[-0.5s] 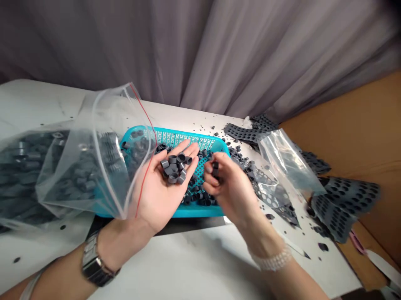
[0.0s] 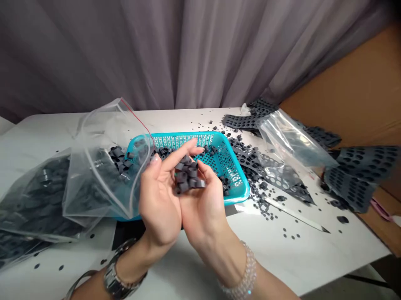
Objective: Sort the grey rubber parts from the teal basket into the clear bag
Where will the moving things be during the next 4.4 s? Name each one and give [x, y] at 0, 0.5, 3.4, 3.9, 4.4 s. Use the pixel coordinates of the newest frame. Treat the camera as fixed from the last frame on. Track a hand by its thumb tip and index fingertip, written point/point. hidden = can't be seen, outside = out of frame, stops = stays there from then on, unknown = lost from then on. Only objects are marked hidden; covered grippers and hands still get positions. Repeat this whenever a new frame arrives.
large clear zip bag of rubber parts: [75, 183] [75, 183] hidden [53, 207] [69, 202]
handful of grey rubber parts: [187, 175] [195, 184] hidden hidden hidden
left hand: [156, 154]/[196, 141] [167, 166]/[206, 153] unknown
right hand: [197, 161]/[193, 159] [202, 160]/[200, 157] [146, 96]/[138, 117] [174, 188]/[167, 181] unknown

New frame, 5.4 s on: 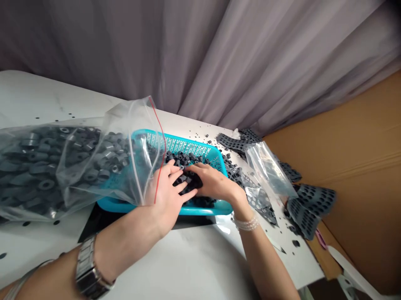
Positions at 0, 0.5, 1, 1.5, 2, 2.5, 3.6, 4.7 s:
handful of grey rubber parts: [188, 179] [195, 167] [190, 171] [186, 175] stops
left hand: [183, 167]/[176, 159] [184, 165]/[189, 163] unknown
right hand: [194, 190]/[184, 172] [199, 172]/[185, 165] [213, 166]/[209, 162] [206, 176]/[203, 171] [214, 170]/[209, 175] [211, 169]/[209, 177] [218, 167]/[217, 171] [206, 178]/[207, 180]

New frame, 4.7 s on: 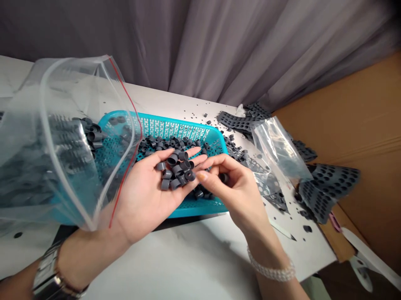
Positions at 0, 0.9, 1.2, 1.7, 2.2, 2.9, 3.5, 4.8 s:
handful of grey rubber parts: [176, 169] [173, 168] [175, 169] [180, 173] [181, 174] [180, 174] [178, 176] [175, 178]
left hand: [176, 150]/[193, 147] [173, 150]/[192, 142] [173, 152]/[193, 143] [181, 154]/[192, 147] [183, 157]/[198, 151] [184, 160]/[198, 147] [187, 159]/[198, 147] [189, 160]/[197, 143]
right hand: [199, 171]/[202, 172] [242, 152]/[243, 155] [222, 160]/[221, 147] [207, 163]/[202, 166] [208, 161]/[205, 164] [208, 168]/[203, 156] [199, 169]/[199, 162] [233, 167]/[221, 168]

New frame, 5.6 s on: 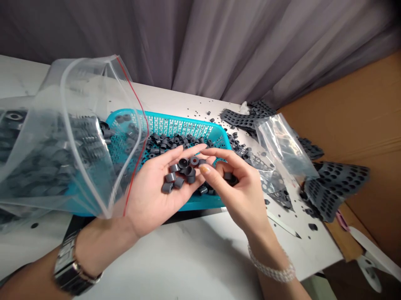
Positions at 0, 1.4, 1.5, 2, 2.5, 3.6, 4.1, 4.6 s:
large clear zip bag of rubber parts: [69, 143] [69, 143] [69, 143] [69, 143] [69, 143] [69, 143] [69, 143] [17, 168]
handful of grey rubber parts: [180, 173] [182, 170] [182, 171] [185, 169] [186, 170] [165, 156] [186, 160] [107, 114]
left hand: [182, 147]/[201, 144] [182, 147]/[202, 142] [182, 147]/[202, 141] [179, 147]/[202, 142] [175, 146]/[201, 141] [138, 124]/[177, 117] [144, 130]/[179, 120] [164, 138]/[175, 134]
right hand: [204, 163]/[201, 157] [185, 193]/[178, 175] [187, 193]/[179, 183] [183, 201]/[172, 189] [189, 193]/[186, 192] [193, 151]/[188, 149] [192, 149]/[189, 138] [121, 69]/[97, 73]

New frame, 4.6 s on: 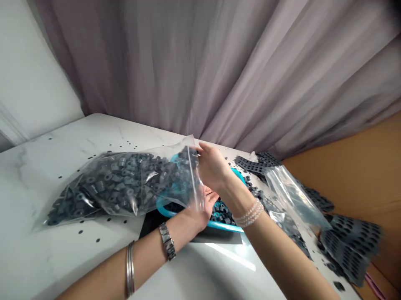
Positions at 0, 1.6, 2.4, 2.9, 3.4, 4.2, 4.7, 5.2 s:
large clear zip bag of rubber parts: [125, 182] [136, 172] stops
handful of grey rubber parts: hidden [207, 199] [214, 189] [214, 194] [213, 197] stops
left hand: [206, 175]/[210, 173] [197, 172]/[200, 172] [210, 179]/[213, 175] [215, 184]/[219, 177] [217, 185]/[220, 180] [217, 187]/[223, 184] [219, 187]/[222, 186] [215, 187]/[218, 184]
right hand: [199, 142]/[191, 144] [208, 207]/[202, 195] [213, 196]/[207, 179] [229, 188]/[225, 184] [243, 185]/[242, 184] [241, 187]/[241, 195] [241, 185]/[242, 201] [232, 196]/[228, 192]

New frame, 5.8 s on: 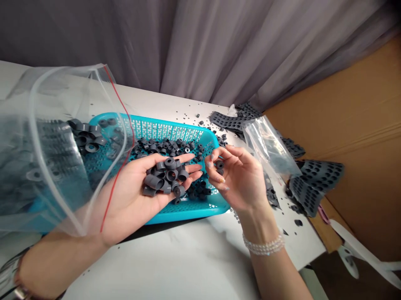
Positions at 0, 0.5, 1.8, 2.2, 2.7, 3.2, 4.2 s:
left hand: [170, 159]/[184, 155] [169, 156]/[181, 149] [168, 156]/[178, 148] [168, 156]/[179, 148] [166, 157]/[182, 151] [161, 158]/[172, 150] [170, 159]/[168, 156]
right hand: [225, 146]/[216, 159] [188, 166]/[190, 173] [210, 155]/[208, 163] [205, 152]/[200, 164] [198, 158]/[198, 169] [210, 157]/[217, 167] [198, 156]/[203, 164]

